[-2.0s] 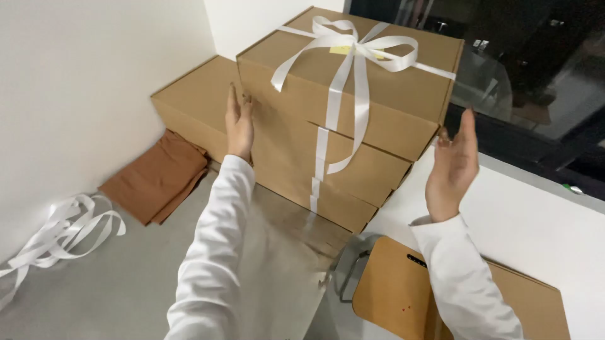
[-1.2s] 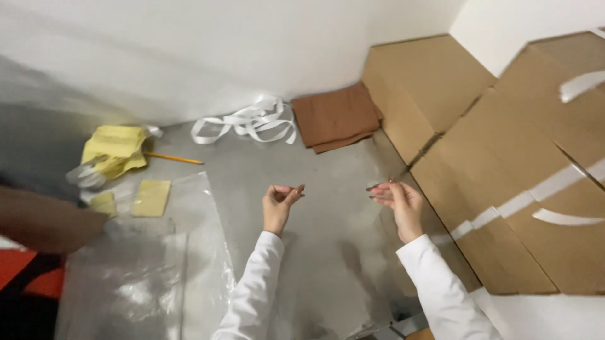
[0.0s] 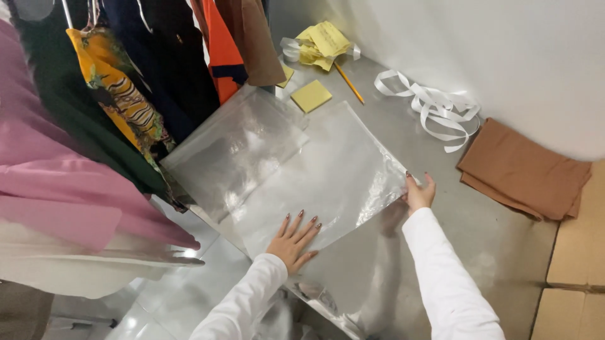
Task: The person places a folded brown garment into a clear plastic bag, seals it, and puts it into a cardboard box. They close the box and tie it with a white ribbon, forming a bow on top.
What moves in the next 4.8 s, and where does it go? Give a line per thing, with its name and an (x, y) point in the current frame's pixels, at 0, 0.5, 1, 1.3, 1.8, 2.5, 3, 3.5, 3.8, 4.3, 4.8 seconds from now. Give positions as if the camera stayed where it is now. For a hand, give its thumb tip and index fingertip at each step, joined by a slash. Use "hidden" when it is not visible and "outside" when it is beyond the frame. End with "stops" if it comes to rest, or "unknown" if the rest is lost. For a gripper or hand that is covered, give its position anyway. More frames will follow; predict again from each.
folded brown garment: (525, 172) (525, 172) (525, 172) (525, 172) (525, 172) (525, 172) (525, 172) (525, 172) (525, 172) (525, 172) (514, 161)
clear plastic zip bag: (317, 179) (332, 180) (314, 170) (323, 173) (336, 189) (311, 208) (342, 218) (341, 231) (340, 195) (367, 154) (378, 131)
left hand: (319, 253)/(323, 224) (299, 223)/(309, 204) (342, 254)/(334, 273) (337, 240)/(341, 249) (328, 241)/(331, 244) (265, 248)/(265, 256) (354, 260)/(346, 286) (381, 218)/(357, 210) (381, 194)/(364, 202) (389, 178)/(380, 183) (391, 193)/(400, 186)
right hand: (406, 172)/(426, 171) (414, 253)/(412, 251) (349, 245)/(351, 254) (335, 235)/(337, 241) (328, 237)/(330, 243) (391, 209)/(391, 219) (367, 218)/(371, 222) (357, 228)/(364, 228) (368, 216)/(373, 213) (478, 196)/(479, 201) (526, 168)/(515, 185)

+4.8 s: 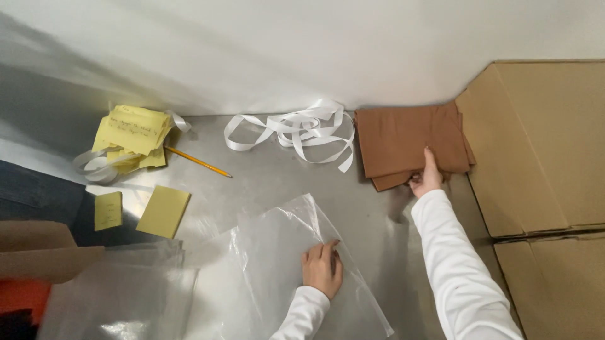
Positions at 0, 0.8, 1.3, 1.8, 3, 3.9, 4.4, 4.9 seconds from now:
folded brown garment: (412, 144) (415, 180) (440, 258) (447, 274) (375, 324) outside outside (345, 333)
clear plastic zip bag: (284, 274) (282, 286) (262, 313) (261, 317) (249, 334) (254, 339) outside (253, 325)
left hand: (336, 256)/(338, 242) (336, 276)/(338, 265) (342, 308)/(334, 266) (341, 308)/(338, 274) (326, 318)/(320, 288) (332, 265)/(325, 265) (335, 281)/(330, 281) (329, 267)/(325, 263)
right hand: (427, 146)/(425, 160) (420, 189)/(418, 181) (450, 270)/(449, 259) (464, 282)/(449, 270) outside/(385, 328) (362, 284)/(360, 279) (334, 277)/(331, 274) (364, 269)/(361, 260)

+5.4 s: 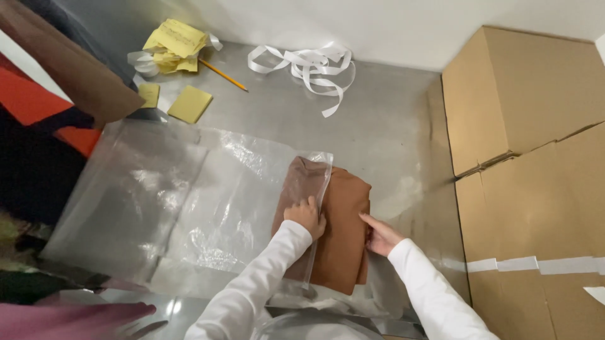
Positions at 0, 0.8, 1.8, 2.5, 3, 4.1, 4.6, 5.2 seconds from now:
folded brown garment: (323, 223) (313, 224) (265, 212) (243, 203) (205, 197) (151, 198) (153, 206) (157, 186)
clear plastic zip bag: (246, 210) (254, 212) (234, 207) (243, 207) (237, 208) (208, 208) (212, 216) (210, 207)
left hand: (323, 218)/(311, 208) (309, 239)/(314, 230) (316, 187)/(312, 185) (230, 267)/(235, 279) (226, 269)/(227, 277) (281, 283)/(289, 286) (275, 284)/(283, 302) (279, 166)/(280, 164)
right hand: (353, 208)/(361, 215) (330, 216)/(325, 208) (298, 207)/(294, 209) (268, 206)/(266, 215) (242, 191)/(239, 196) (289, 228)/(286, 231) (299, 225)/(294, 219) (316, 157)/(320, 159)

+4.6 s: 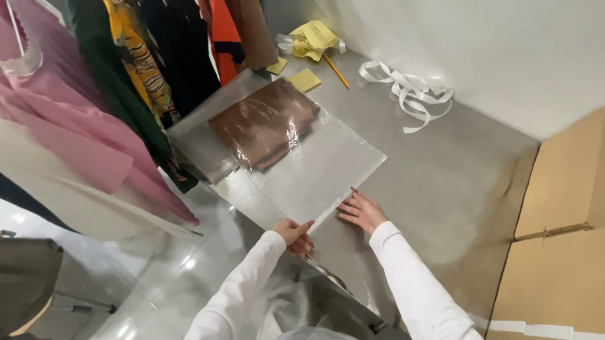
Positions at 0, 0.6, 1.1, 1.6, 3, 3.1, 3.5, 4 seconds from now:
folded brown garment: (265, 124) (258, 141) (248, 150) (252, 149) (266, 139) (267, 136) (265, 141) (268, 147)
clear plastic zip bag: (295, 151) (284, 176) (271, 181) (277, 179) (299, 167) (301, 167) (297, 175) (299, 183)
left hand: (314, 223)/(312, 242) (355, 147)/(356, 147) (387, 161)/(385, 162) (397, 144)/(392, 144) (317, 130)/(322, 129) (294, 140)/(296, 141) (245, 184)/(249, 204) (248, 178)/(248, 186)
right hand: (352, 190)/(349, 189) (387, 155)/(389, 161) (384, 164)/(386, 168) (383, 162)/(382, 165) (357, 211)/(355, 215) (358, 206)/(357, 211) (336, 240)/(337, 246) (326, 132)/(328, 122)

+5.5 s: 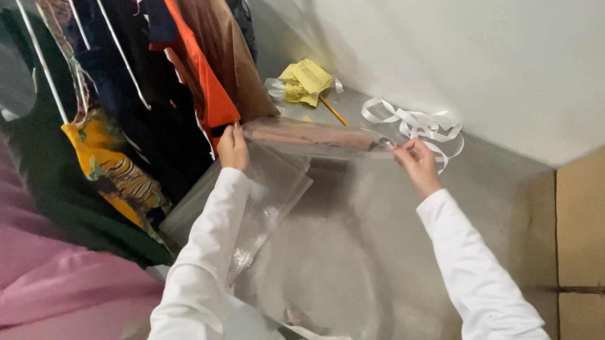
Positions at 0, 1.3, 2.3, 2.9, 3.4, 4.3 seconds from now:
folded brown garment: (312, 139) (269, 176) stops
clear plastic zip bag: (315, 140) (270, 178) stops
plain cardboard mailer box: (586, 217) (586, 217) outside outside outside (505, 317)
left hand: (238, 126)/(241, 135) (388, 187)/(386, 184) outside/(575, 232) outside outside/(546, 197) (342, 229)/(346, 225)
right hand: (395, 149)/(400, 153) (473, 242)/(470, 237) (567, 280)/(563, 273) (558, 280)/(552, 271) (553, 277)/(548, 264) outside/(521, 339)

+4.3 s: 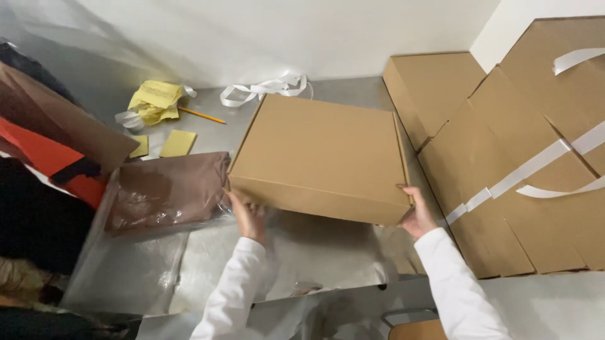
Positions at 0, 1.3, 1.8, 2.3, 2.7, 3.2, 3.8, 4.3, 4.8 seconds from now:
folded brown garment: (170, 193) (170, 193) (170, 193) (170, 193) (170, 193) (170, 193) (170, 193) (170, 193) (203, 201)
clear plastic zip bag: (173, 195) (173, 195) (173, 195) (173, 195) (173, 195) (173, 195) (173, 195) (173, 195) (206, 204)
plain cardboard mailer box: (321, 159) (353, 203) (349, 214) (365, 219) (357, 159) (350, 138) (346, 150) (356, 146) (356, 146)
left hand: (224, 182)/(239, 184) (287, 239)/(260, 198) (260, 234)/(256, 223) (232, 169)/(233, 140) (277, 117)/(258, 91) (282, 123)/(271, 106) (282, 133)/(266, 120) (157, 200)/(150, 193) (124, 206)/(121, 211)
right hand: (401, 181)/(392, 187) (441, 225)/(440, 181) (440, 237)/(437, 229) (508, 179)/(501, 181) (447, 104)/(467, 88) (411, 124)/(419, 104) (404, 118)/(416, 98) (297, 136)/(291, 125) (243, 171)/(264, 174)

